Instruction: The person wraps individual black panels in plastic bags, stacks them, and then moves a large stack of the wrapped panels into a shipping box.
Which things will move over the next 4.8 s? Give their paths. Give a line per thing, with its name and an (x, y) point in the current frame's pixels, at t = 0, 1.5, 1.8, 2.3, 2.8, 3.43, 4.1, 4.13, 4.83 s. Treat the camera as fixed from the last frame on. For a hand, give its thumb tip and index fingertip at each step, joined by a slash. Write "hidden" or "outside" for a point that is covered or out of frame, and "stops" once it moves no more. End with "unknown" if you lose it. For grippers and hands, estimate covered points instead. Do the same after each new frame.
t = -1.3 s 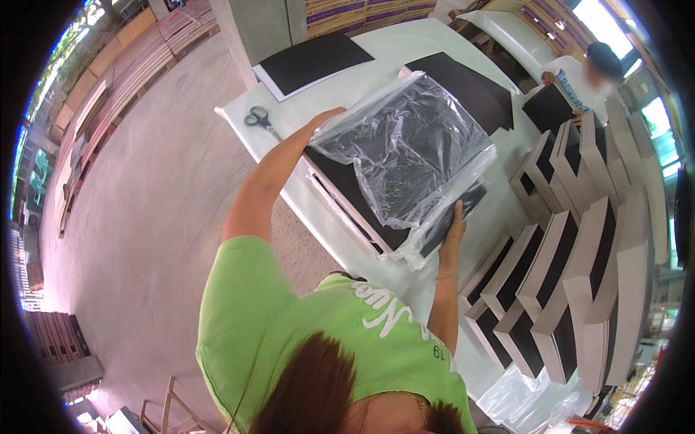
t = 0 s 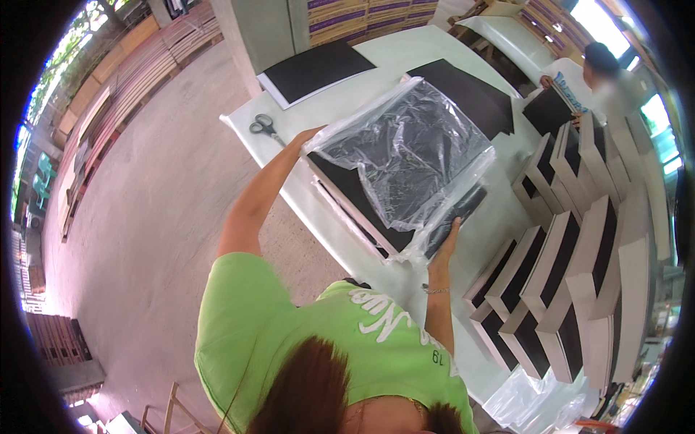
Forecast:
plastic-wrapped bundle of black panels: (397, 165) (401, 146) stops
left hand: (331, 130)/(336, 136) (395, 343)/(413, 350) (402, 338)/(416, 349) (405, 341)/(411, 348) (422, 366)/(434, 366) outside outside outside (404, 389)/(416, 376)
right hand: (458, 219)/(443, 213) (463, 390)/(465, 400) (475, 386)/(466, 402) (481, 388)/(464, 398) (479, 382)/(468, 393) (477, 384)/(474, 393) (480, 386)/(478, 392) (480, 386)/(478, 391) (534, 421)/(539, 415)

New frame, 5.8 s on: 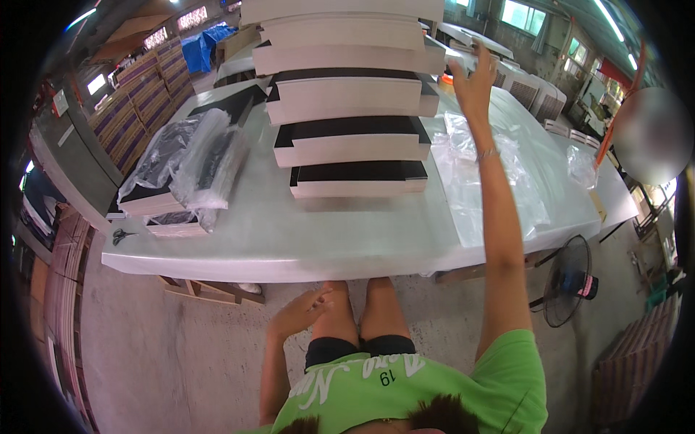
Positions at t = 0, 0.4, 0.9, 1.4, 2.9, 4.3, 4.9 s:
unwrapped stack of black panels: (342, 9) (342, 9) (342, 9) (341, 1) (399, 24) (369, 150) (375, 152)
left hand: (331, 306)/(329, 291) (333, 296)/(330, 278) (367, 85)/(361, 37) (353, 60)/(353, 17) outside/(323, 6) (327, 186)/(305, 164) (332, 193)/(308, 169)
right hand: (450, 61)/(475, 40) (467, 48)/(470, 19) (438, 20)/outside (440, 15)/outside (467, 1)/(459, 17) (411, 200)/(424, 176) (411, 199)/(427, 176)

